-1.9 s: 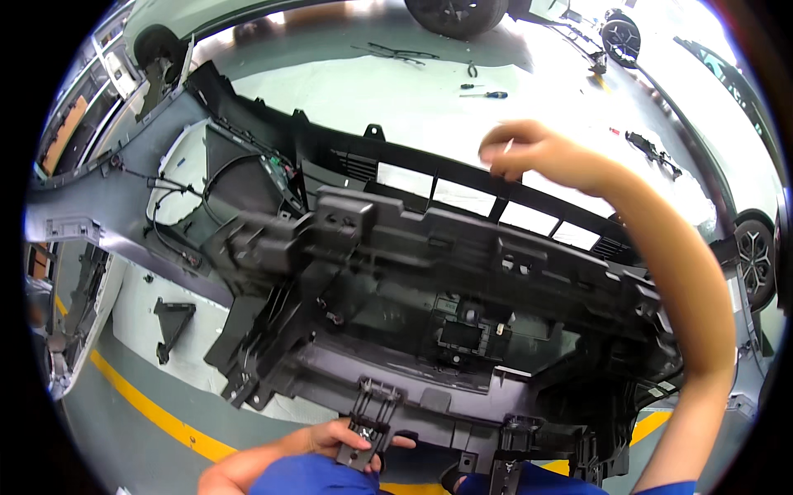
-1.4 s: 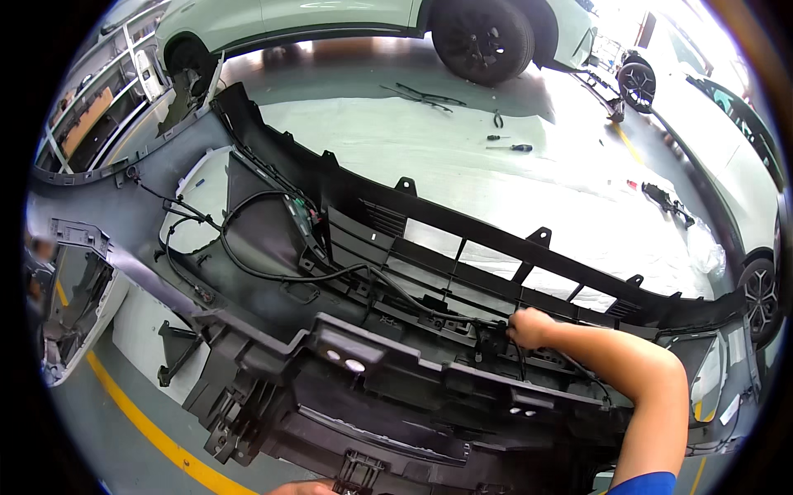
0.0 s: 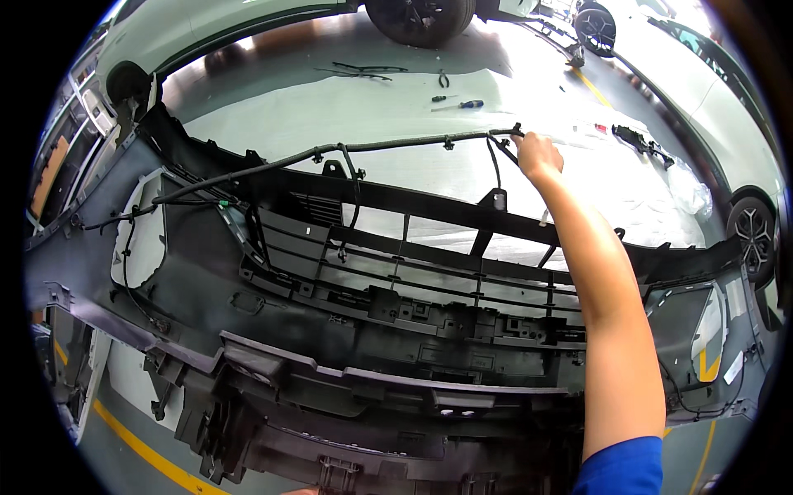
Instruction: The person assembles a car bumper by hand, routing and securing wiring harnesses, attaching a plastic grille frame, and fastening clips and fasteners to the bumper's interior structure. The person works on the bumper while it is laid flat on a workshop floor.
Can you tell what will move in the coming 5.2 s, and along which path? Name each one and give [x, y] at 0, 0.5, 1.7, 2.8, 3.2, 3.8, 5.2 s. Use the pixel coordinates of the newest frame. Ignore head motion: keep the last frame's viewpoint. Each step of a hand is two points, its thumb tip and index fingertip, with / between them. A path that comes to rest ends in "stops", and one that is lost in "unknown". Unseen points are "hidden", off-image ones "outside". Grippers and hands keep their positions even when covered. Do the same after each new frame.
black plastic grille frame: [378, 427] [396, 420] [466, 439] [455, 424] [470, 426] [446, 424] [450, 418]
black wiring harness: [486, 134] [466, 183] [509, 207] [477, 178] [474, 176] stops
left hand: outside outside [333, 489]/outside outside/[387, 484] outside outside outside
right hand: [510, 143]/[523, 153] [529, 201]/[516, 181] outside [619, 324]/[621, 330] [651, 270]/[657, 262] [581, 391]/[603, 369] [613, 401]/[623, 389]

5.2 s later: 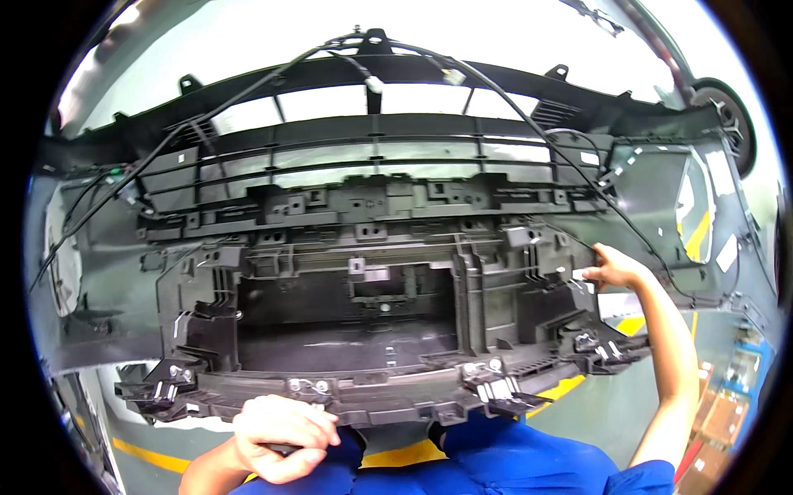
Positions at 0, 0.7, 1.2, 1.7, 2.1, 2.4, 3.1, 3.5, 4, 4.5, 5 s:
left hand: [324, 448]/[322, 448] [321, 452]/[314, 457] [324, 446]/[322, 451] [322, 443]/[324, 448] [330, 448]/[329, 454] [330, 447]/[333, 448] [348, 441]/[354, 441] [359, 439]/[355, 437] stops
right hand: [586, 277]/[595, 262] [588, 272]/[599, 262] [572, 231]/[576, 218] [559, 238]/[547, 219] [564, 240]/[551, 217] [558, 224]/[557, 207] [431, 213]/[404, 167] [380, 199]/[360, 168] [375, 194]/[356, 167] [370, 196]/[350, 170] [358, 193]/[340, 165]

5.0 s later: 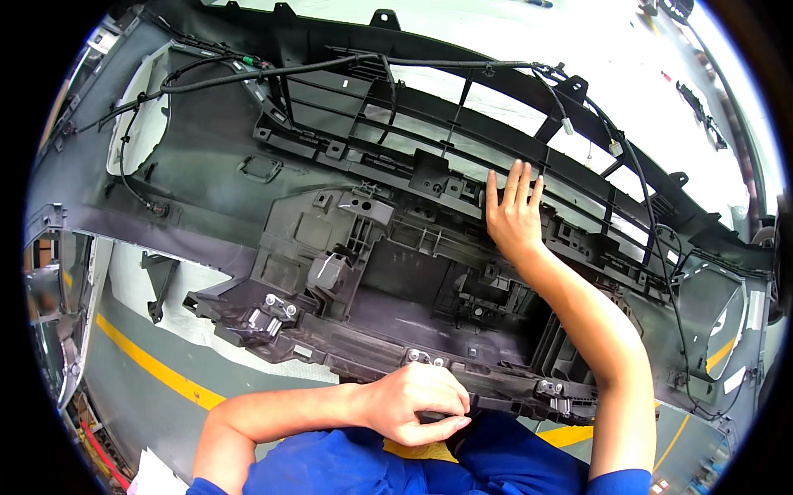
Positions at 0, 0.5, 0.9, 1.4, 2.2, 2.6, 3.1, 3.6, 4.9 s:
left hand: [460, 422]/[457, 419] [464, 423]/[460, 421] [470, 433]/[460, 429] [464, 436]/[460, 431] [468, 435]/[465, 424] [387, 252]/[413, 193] [364, 193]/[363, 152] [190, 363]/[192, 359] [163, 318]/[156, 324]
right hand: [497, 202]/[493, 170] [502, 222]/[496, 161] [507, 226]/[499, 161] [505, 225]/[495, 162] [499, 222]/[493, 162] [494, 214]/[488, 165] [476, 206]/[471, 164] [506, 217]/[505, 165] [121, 223]/[124, 225]

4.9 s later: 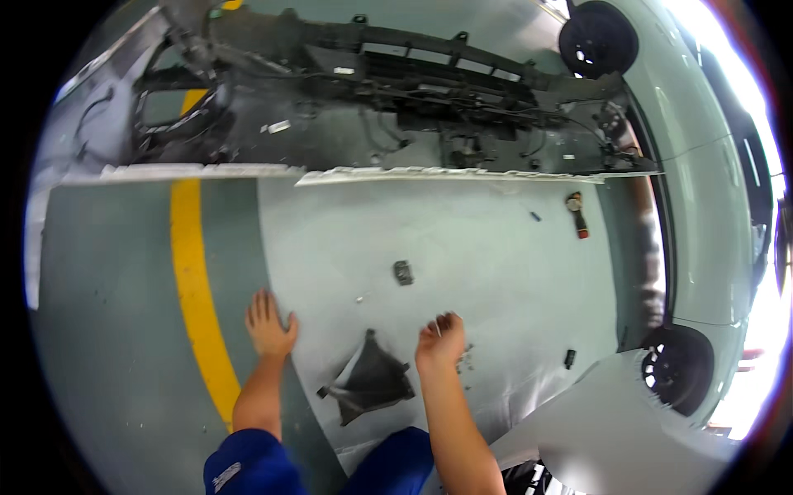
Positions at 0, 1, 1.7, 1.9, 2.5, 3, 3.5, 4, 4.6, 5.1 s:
small blue screwdriver: [535, 215] [520, 229] [540, 381] [540, 423] outside [522, 494] outside outside stops
left hand: [290, 316]/[270, 295] [288, 329]/[268, 306] [285, 296]/[269, 277] [289, 292]/[267, 274] outside/[493, 490] outside/[522, 488] [494, 479]/[506, 480] stops
right hand: [452, 313]/[448, 314] [519, 237]/[519, 237] [368, 483]/[365, 466] outside outside [517, 493]/[518, 485] outside/[500, 492] stops

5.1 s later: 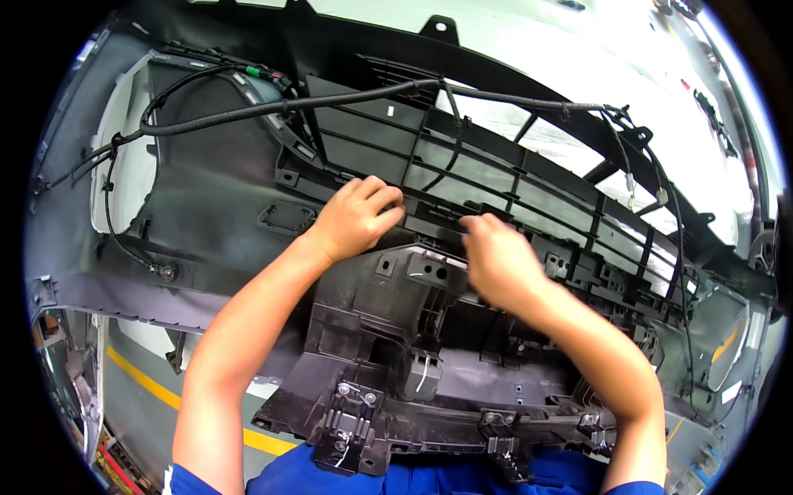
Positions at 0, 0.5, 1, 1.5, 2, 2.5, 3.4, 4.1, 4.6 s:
small blue screwdriver: [461, 224] [471, 223] [452, 220] [459, 241] [456, 203] [455, 204] [607, 198] [666, 310] [661, 307]
left hand: [387, 218]/[395, 210] [387, 218]/[396, 212] [387, 220]/[396, 210] [383, 220]/[394, 210] [376, 201]/[398, 190] [376, 200]/[398, 179] [350, 215]/[384, 174] [591, 309]/[613, 293] [596, 289]/[608, 284]
right hand: [473, 242]/[469, 226] [481, 234]/[476, 218] [463, 236]/[464, 223] [474, 267]/[469, 246] [462, 206]/[469, 205] [468, 209]/[470, 202] [605, 201]/[600, 191] [667, 313]/[666, 309] [663, 308]/[660, 308]

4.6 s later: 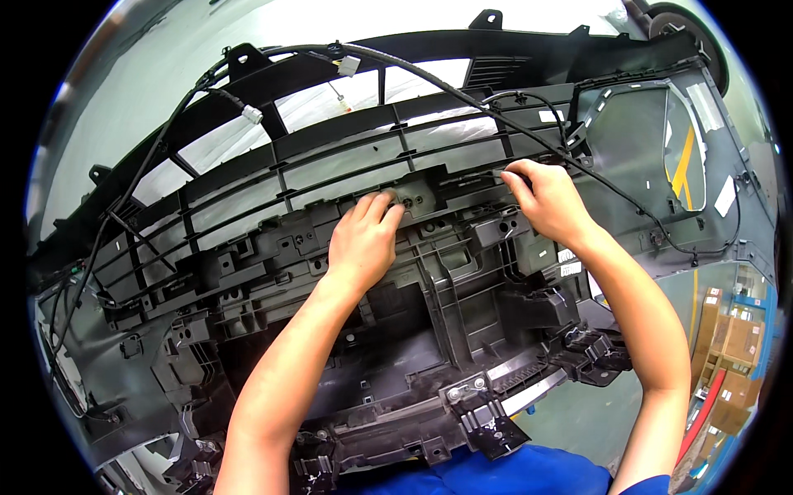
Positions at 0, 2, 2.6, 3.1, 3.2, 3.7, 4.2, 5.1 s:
small blue screwdriver: [506, 176] [486, 167] [488, 167] [496, 166] [500, 170] [492, 168] [501, 166] hidden
right hand: [506, 177]/[508, 177] [503, 170]/[495, 161] [496, 168]/[488, 159] [505, 169]/[499, 157] [513, 172]/[509, 155] [509, 168]/[498, 160] [514, 157]/[508, 150] [438, 257]/[427, 232]

